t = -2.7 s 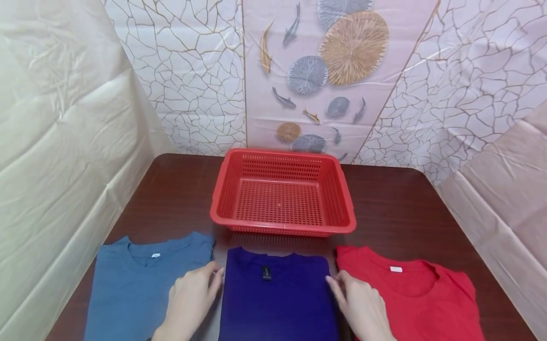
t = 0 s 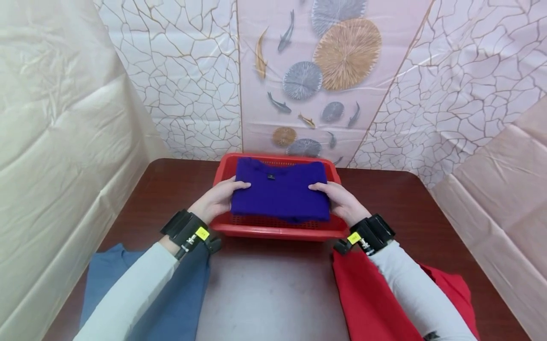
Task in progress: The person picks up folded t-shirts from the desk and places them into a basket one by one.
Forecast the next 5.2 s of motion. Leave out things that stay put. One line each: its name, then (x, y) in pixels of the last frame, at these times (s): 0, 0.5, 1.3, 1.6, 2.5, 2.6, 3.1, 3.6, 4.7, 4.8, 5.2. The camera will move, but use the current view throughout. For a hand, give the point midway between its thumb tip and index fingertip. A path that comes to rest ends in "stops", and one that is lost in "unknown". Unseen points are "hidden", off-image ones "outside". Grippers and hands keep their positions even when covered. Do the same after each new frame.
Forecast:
folded dark purple t-shirt: (280, 191) (280, 202) (275, 206) stops
folded steel-blue t-shirt: (161, 305) (161, 305) (161, 305) (161, 305) (161, 305) (161, 305) (161, 305) (123, 293) (142, 281) (153, 276) (203, 244)
left hand: (256, 180) (253, 194) (262, 212) (264, 205) (193, 262) (174, 268) (98, 290) unknown
right hand: (315, 185) (315, 192) (307, 216) (306, 207) (230, 272) (227, 275) (205, 275) (196, 271) (208, 240) (216, 234) (256, 212)

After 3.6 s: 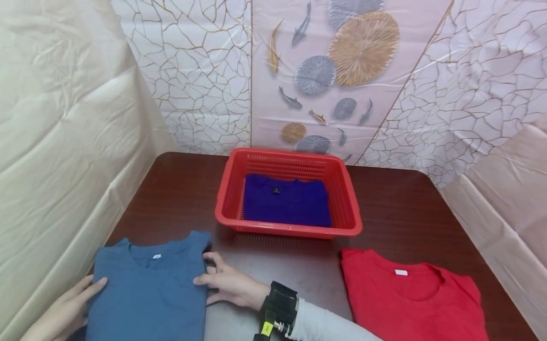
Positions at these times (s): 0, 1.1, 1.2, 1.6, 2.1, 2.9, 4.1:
folded steel-blue t-shirt: (149, 294) (161, 278) (172, 273) (220, 240) (264, 205) (288, 194) (286, 198)
right hand: (206, 266) (219, 236) (228, 231) (268, 209) (306, 186) (327, 182) (311, 218)

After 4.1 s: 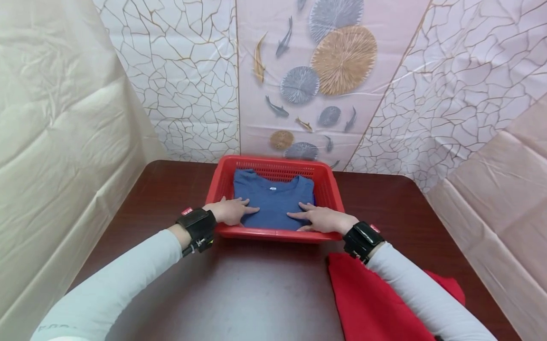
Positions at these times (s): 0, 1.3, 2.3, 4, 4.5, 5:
folded red t-shirt: (389, 308) (389, 308) (389, 308) (418, 277) (370, 228) (308, 193)
left hand: (259, 217) (319, 240) (340, 284) (361, 225) (317, 188) (263, 165)
right hand: (298, 222) (358, 240) (467, 308) (468, 278) (417, 223) (354, 181)

